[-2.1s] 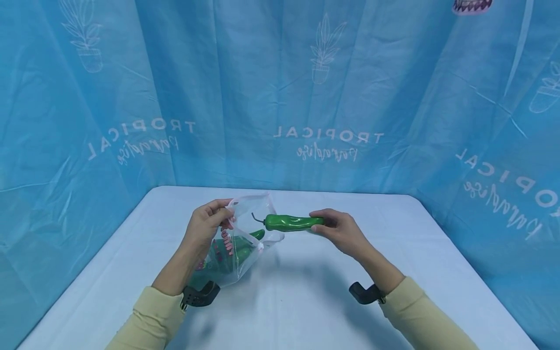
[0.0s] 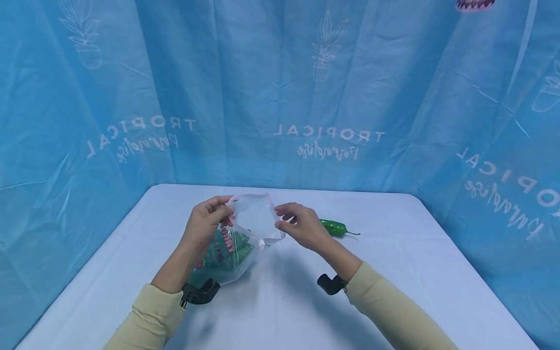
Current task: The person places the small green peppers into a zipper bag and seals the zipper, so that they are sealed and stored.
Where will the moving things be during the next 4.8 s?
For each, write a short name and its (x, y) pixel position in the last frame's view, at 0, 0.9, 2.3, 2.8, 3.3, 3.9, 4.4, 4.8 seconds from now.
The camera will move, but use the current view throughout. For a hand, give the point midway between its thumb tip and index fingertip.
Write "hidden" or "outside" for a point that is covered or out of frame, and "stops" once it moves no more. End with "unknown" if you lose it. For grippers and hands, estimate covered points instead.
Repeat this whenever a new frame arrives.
small green pepper: (328, 227) (328, 227) (325, 227) (325, 227) (327, 227) (326, 225) (316, 222) (298, 223)
right hand: (269, 216) (308, 215) (332, 223) (333, 228) (336, 228) (335, 225) (328, 224) (311, 222)

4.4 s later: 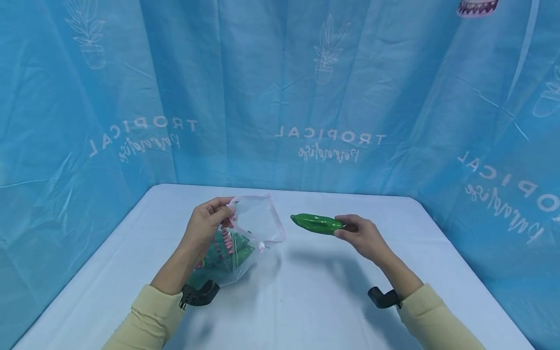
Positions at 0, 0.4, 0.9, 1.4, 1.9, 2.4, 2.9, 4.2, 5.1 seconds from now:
clear plastic zipper bag: (235, 243) (235, 243) (235, 243) (234, 243) (235, 243) (232, 243) (235, 243) (235, 244) (223, 259)
small green pepper: (318, 224) (300, 224) (279, 224) (266, 225) (255, 228) hidden hidden hidden hidden
left hand: (229, 204) (230, 205) (230, 204) (230, 204) (231, 204) (229, 203) (232, 205) (242, 206) (257, 227)
right hand: (328, 225) (312, 223) (292, 221) (273, 221) (259, 223) (255, 220) (283, 218) (304, 237) (307, 247)

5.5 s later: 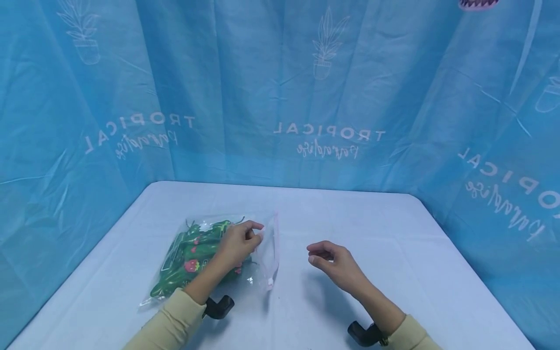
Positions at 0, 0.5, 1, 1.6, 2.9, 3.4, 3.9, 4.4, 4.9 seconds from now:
left hand: (257, 231) (254, 236) (252, 268) (262, 304) (268, 293) (271, 294) (266, 292) (263, 297) (264, 291)
right hand: (301, 252) (298, 259) (292, 265) (286, 272) (265, 285) (265, 288) (263, 285) (263, 273) (261, 278)

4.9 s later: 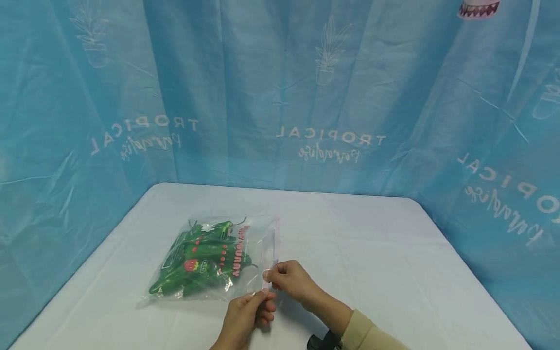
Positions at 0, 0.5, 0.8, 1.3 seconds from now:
right hand: (263, 279) (261, 264) (264, 249) (264, 236)

